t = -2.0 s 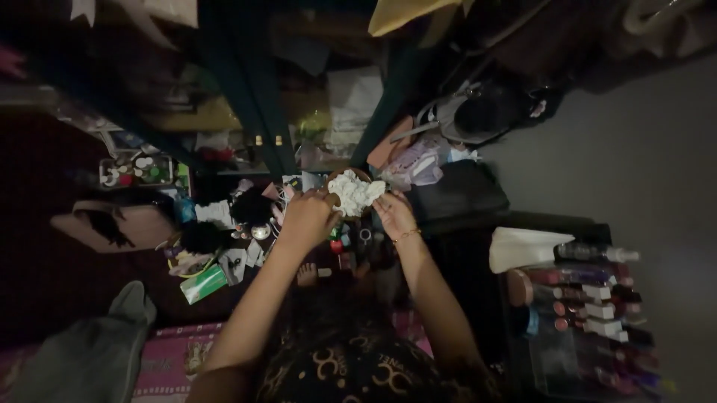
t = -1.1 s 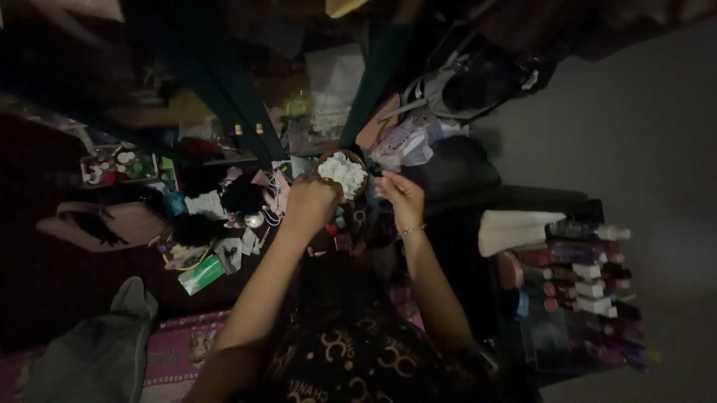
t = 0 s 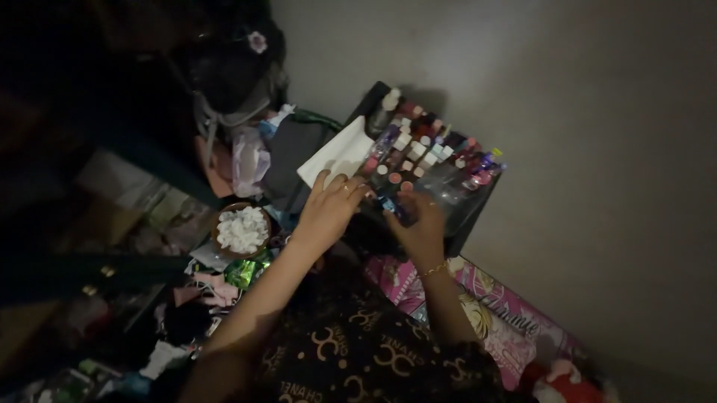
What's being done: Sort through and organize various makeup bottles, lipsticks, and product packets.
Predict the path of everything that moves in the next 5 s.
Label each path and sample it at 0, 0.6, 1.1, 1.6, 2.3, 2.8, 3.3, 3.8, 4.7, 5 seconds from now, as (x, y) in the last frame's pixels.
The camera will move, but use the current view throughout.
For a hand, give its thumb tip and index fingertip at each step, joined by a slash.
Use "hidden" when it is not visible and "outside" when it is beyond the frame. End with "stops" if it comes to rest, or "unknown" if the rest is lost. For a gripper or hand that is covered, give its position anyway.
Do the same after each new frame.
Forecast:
blue round cosmetic jar: (390, 207) (406, 220) (458, 205) (446, 199) (445, 195) (451, 197) (456, 199) (461, 198) (430, 195) (430, 195)
pink round compact: (367, 193) (385, 210) (440, 228) (446, 225) (447, 219) (449, 217) (452, 214) (454, 213) (428, 196) (428, 196)
left hand: (352, 205)/(366, 189) (356, 205)/(364, 200) (392, 221)/(407, 211) (407, 220)/(421, 209) (418, 213)/(417, 209) (415, 208)/(421, 202) (415, 209)/(426, 203) (414, 211)/(430, 202) (355, 222)/(365, 202) (329, 231)/(325, 216)
right hand: (389, 209)/(402, 195) (394, 228)/(403, 212) (446, 218)/(456, 203) (431, 208)/(440, 192) (432, 210)/(440, 196) (440, 217)/(444, 201) (428, 226)/(445, 205) (428, 225)/(446, 205) (375, 222)/(380, 214) (342, 221)/(341, 212)

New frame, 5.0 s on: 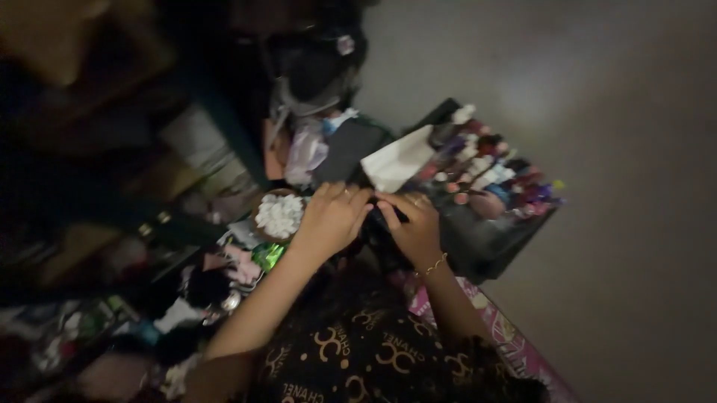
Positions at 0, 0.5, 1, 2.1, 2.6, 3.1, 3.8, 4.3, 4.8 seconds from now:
left hand: (369, 209)/(367, 195) (340, 241)/(325, 175) (337, 232)/(317, 170) (323, 227)/(306, 174) (322, 225)/(307, 174) (320, 228)/(305, 182) (310, 238)/(296, 198) (303, 265)/(289, 235) (289, 295)/(275, 270)
right hand: (383, 202)/(383, 193) (334, 216)/(333, 175) (328, 211)/(327, 171) (312, 216)/(313, 173) (311, 212)/(313, 174) (309, 218)/(310, 183) (301, 229)/(300, 198) (298, 263)/(293, 233) (290, 291)/(279, 268)

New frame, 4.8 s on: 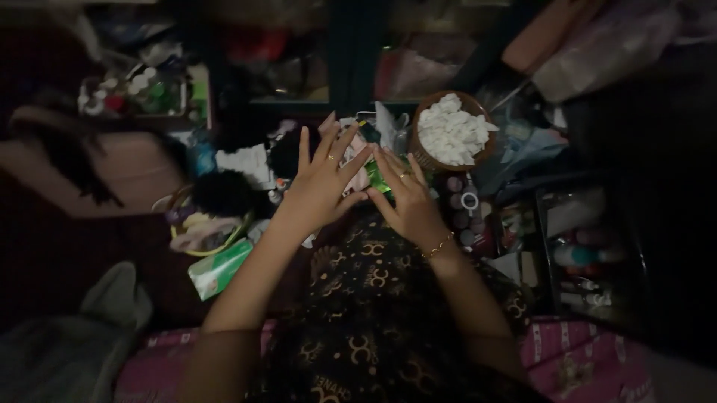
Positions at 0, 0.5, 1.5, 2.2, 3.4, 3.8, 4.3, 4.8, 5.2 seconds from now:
clear spray bottle with orange and white nozzle: hidden hidden (241, 181) hidden (257, 181) (241, 175) (264, 188) (338, 155) (499, 17)
clear spray bottle with orange nozzle: hidden hidden hidden hidden hidden (256, 172) (278, 203) (360, 129) outside
small clear bottle with white cap: hidden hidden (229, 183) hidden (237, 195) (215, 181) (246, 186) (315, 157) (456, 9)
left hand: (364, 196)/(372, 146) (316, 215)/(309, 167) (238, 189)/(225, 174) (268, 207)/(264, 196) (235, 203)/(233, 195) (212, 179)/(222, 173) (281, 211)/(262, 180) (325, 203)/(346, 160) (462, 89)/(502, 35)
right hand: (370, 190)/(377, 149) (332, 193)/(316, 167) (253, 177)/(251, 170) (275, 193)/(267, 181) (257, 181)/(257, 180) (244, 173)/(243, 159) (265, 191)/(259, 171) (344, 135)/(329, 75) outside

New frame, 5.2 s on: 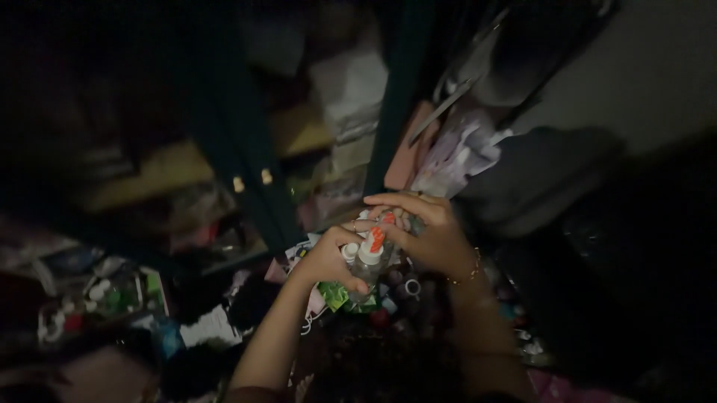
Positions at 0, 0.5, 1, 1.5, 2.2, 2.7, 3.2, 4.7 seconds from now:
clear spray bottle with orange and white nozzle: (371, 253) (543, 164) hidden hidden hidden hidden hidden hidden
small clear bottle with white cap: (351, 253) (498, 150) hidden hidden hidden hidden hidden hidden
left hand: (367, 293)/(378, 253) (498, 239)/(490, 202) outside unknown
right hand: (384, 228)/(371, 199) (558, 151)/(549, 116) unknown

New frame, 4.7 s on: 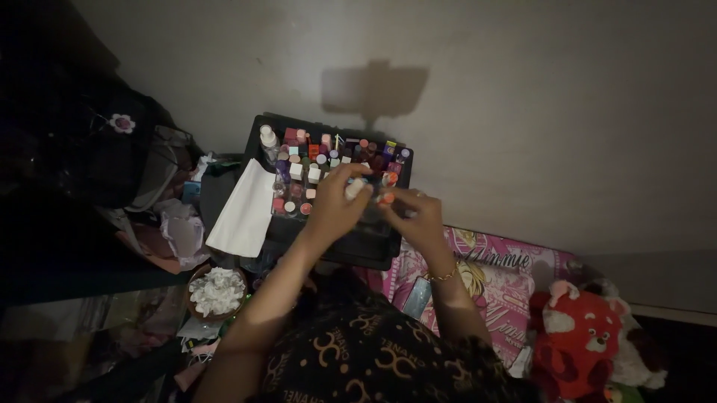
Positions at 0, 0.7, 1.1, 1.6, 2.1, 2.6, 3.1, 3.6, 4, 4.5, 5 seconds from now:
clear spray bottle with orange nozzle: (382, 205) (321, 209) (318, 201) (309, 181) stops
small clear bottle with white cap: (355, 189) (324, 209) (334, 216) (362, 218) (361, 212) (360, 208) (344, 180) stops
left hand: (369, 186)/(367, 171) (327, 215)/(323, 202) (334, 224)/(331, 205) (357, 223)/(362, 206) (356, 214)/(361, 200) (349, 209)/(351, 196) (327, 220)/(326, 213) (289, 235)/(282, 235) (256, 254)/(246, 246) (154, 331)/(129, 302) outside
right hand: (384, 206)/(386, 187) (335, 210)/(331, 194) (348, 206)/(344, 187) (354, 228)/(360, 203) (355, 224)/(359, 202) (350, 219)/(362, 200) (349, 229)/(353, 224) (301, 237)/(300, 231) (262, 254)/(251, 237) (165, 327)/(140, 302) (94, 396)/outside

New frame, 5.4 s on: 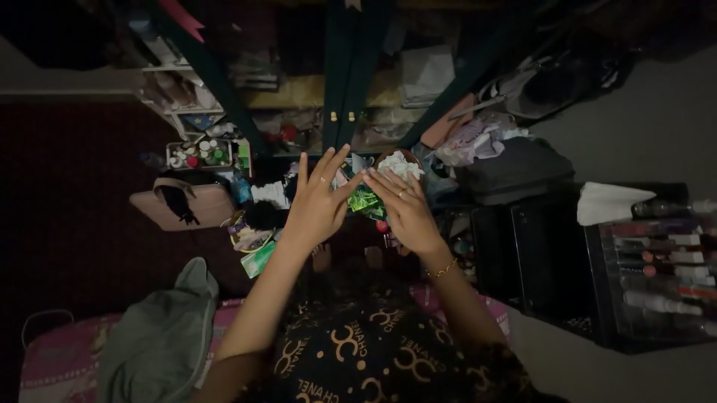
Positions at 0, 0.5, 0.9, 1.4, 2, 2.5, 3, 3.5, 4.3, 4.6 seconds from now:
left hand: (345, 195)/(364, 174) (328, 210)/(341, 186) (322, 214)/(335, 191) (312, 218)/(329, 197) (317, 216)/(335, 198) (306, 210)/(312, 183) (267, 195)/(268, 168) (259, 189)/(261, 167) (269, 210)/(270, 192) (269, 212)/(269, 195)
right hand: (388, 197)/(366, 175) (368, 203)/(344, 188) (370, 203)/(337, 192) (367, 212)/(332, 198) (369, 216)/(336, 199) (345, 196)/(318, 183) (306, 174)/(275, 170) (286, 179)/(263, 168) (291, 201)/(271, 193) (291, 203)/(272, 195)

